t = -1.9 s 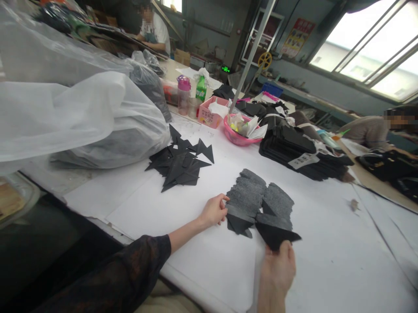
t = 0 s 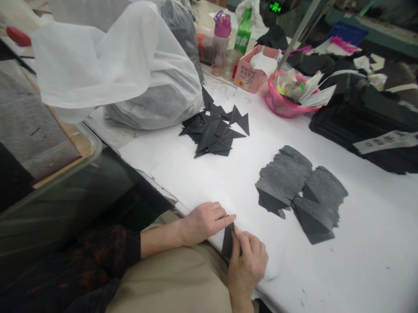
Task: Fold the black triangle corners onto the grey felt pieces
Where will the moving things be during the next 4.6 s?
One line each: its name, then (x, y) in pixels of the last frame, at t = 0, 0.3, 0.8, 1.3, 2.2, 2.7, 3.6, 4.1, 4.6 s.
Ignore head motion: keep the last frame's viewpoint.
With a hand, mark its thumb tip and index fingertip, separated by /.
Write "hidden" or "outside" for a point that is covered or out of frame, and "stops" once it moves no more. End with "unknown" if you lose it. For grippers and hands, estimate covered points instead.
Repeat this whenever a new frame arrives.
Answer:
left hand: (226, 222)/(235, 218) (225, 223)/(229, 222) (224, 223)/(227, 222) (225, 223)/(227, 222) (222, 223)/(229, 220) (223, 224)/(232, 220) (229, 227)/(234, 222) (231, 230)/(237, 227) (233, 234)/(238, 230)
right hand: (235, 235)/(236, 229) (235, 235)/(234, 230) (235, 236)/(232, 226) (236, 236)/(231, 226) (235, 237)/(233, 230) (236, 238)/(233, 227) (239, 243)/(237, 233) (242, 249)/(241, 239) (243, 255)/(242, 241)

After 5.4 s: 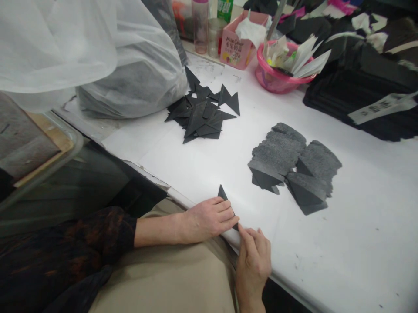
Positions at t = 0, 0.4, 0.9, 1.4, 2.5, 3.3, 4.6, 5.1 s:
black triangle piece with grey edge: (225, 200) (224, 196) (224, 198) (224, 198) (224, 199) (226, 212) (228, 206) (206, 137)
left hand: (230, 222)/(238, 218) (231, 224)/(238, 220) (234, 227)/(239, 224) (233, 229)/(239, 225) (231, 228)/(238, 224) (220, 209)/(227, 193) (220, 192)/(220, 193) (218, 168)/(225, 167)
right hand: (241, 236)/(240, 225) (243, 237)/(240, 228) (242, 237)/(243, 232) (244, 239)/(242, 232) (241, 243)/(241, 233) (236, 245)/(242, 230) unknown

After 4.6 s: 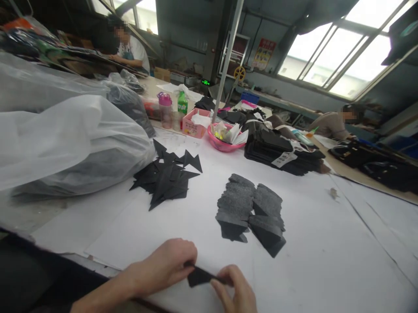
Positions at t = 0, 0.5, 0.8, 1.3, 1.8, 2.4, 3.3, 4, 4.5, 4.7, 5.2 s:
black triangle piece with grey edge: (201, 276) (173, 199) stops
black triangle piece with grey edge: hidden (230, 228) (230, 223) (230, 221) (266, 239) (210, 300) (209, 298) (208, 300) (208, 300) (208, 299) (202, 292)
left hand: (190, 260)/(190, 262) (187, 230)/(193, 227) (207, 240)/(217, 230) (228, 218)/(228, 211) (228, 211)/(223, 208) (203, 267)/(202, 270) (203, 273)/(208, 266) (201, 276)/(202, 279) (201, 277)/(202, 276) (201, 276)/(202, 276) (195, 271)/(201, 263)

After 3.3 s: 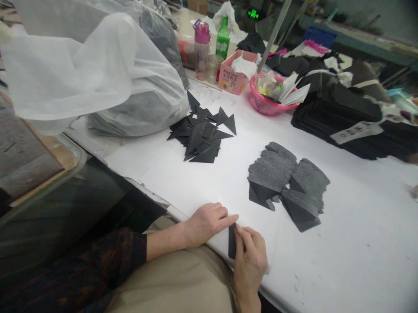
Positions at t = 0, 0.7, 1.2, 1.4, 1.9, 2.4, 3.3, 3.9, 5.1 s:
black triangle piece with grey edge: (232, 241) (231, 242) (231, 242) (231, 241) (227, 235) (224, 233) (224, 233) (223, 230) (230, 234)
left hand: (229, 222)/(234, 218) (227, 224)/(227, 226) (227, 224)/(227, 224) (226, 224)/(227, 224) (221, 218)/(227, 214) (220, 215)/(227, 210) (219, 221)/(227, 215) (222, 222)/(229, 218) (228, 231)/(233, 225)
right hand: (238, 233)/(236, 226) (238, 235)/(234, 226) (237, 235)/(234, 226) (236, 235)/(233, 225) (232, 229)/(229, 220) (232, 227)/(229, 219) (234, 237)/(231, 225) (233, 232)/(230, 220) (241, 251)/(238, 237)

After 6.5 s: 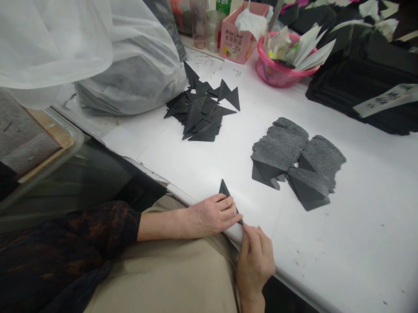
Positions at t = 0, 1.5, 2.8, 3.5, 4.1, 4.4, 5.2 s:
black triangle piece with grey edge: (225, 191) (226, 193) (229, 206) (224, 207) (194, 109) stops
left hand: (231, 220)/(241, 215) (233, 224)/(242, 220) (222, 202)/(228, 187) (222, 204)/(231, 193) (201, 149)/(206, 144) (221, 171)/(228, 173) (253, 167)/(255, 160)
right hand: (245, 232)/(245, 226) (245, 237)/(245, 228) (238, 235)/(243, 220) (228, 208)/(235, 213) (270, 171)/(271, 164) stops

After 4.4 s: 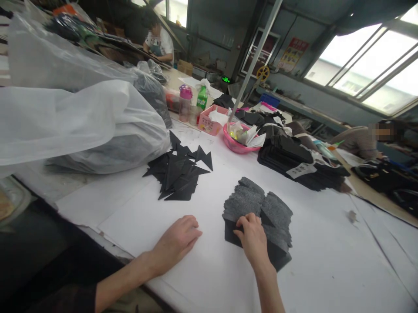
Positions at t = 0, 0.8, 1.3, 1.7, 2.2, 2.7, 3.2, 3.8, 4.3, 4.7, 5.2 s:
black triangle piece with grey edge: (234, 228) (235, 228) (262, 241) (251, 282) (207, 288) (205, 292) (203, 294) (204, 295) (204, 294) (204, 295) (204, 279)
left hand: (195, 235)/(202, 237) (224, 225)/(225, 218) (226, 225)/(226, 217) (224, 219)/(224, 216) (201, 264)/(199, 266) (204, 267)/(205, 266) (203, 271)/(204, 270) (202, 269)/(201, 271) (201, 275)/(203, 271) (199, 277)/(206, 270) (199, 261)/(207, 257)
right hand: (239, 229)/(239, 226) (238, 228)/(238, 224) (258, 242)/(259, 243) (256, 276)/(255, 264) (212, 285)/(213, 274) (211, 288)/(213, 272) (213, 290)/(211, 272) (213, 290)/(210, 271) (213, 288)/(210, 270) (213, 290)/(213, 277) (213, 277)/(213, 267)

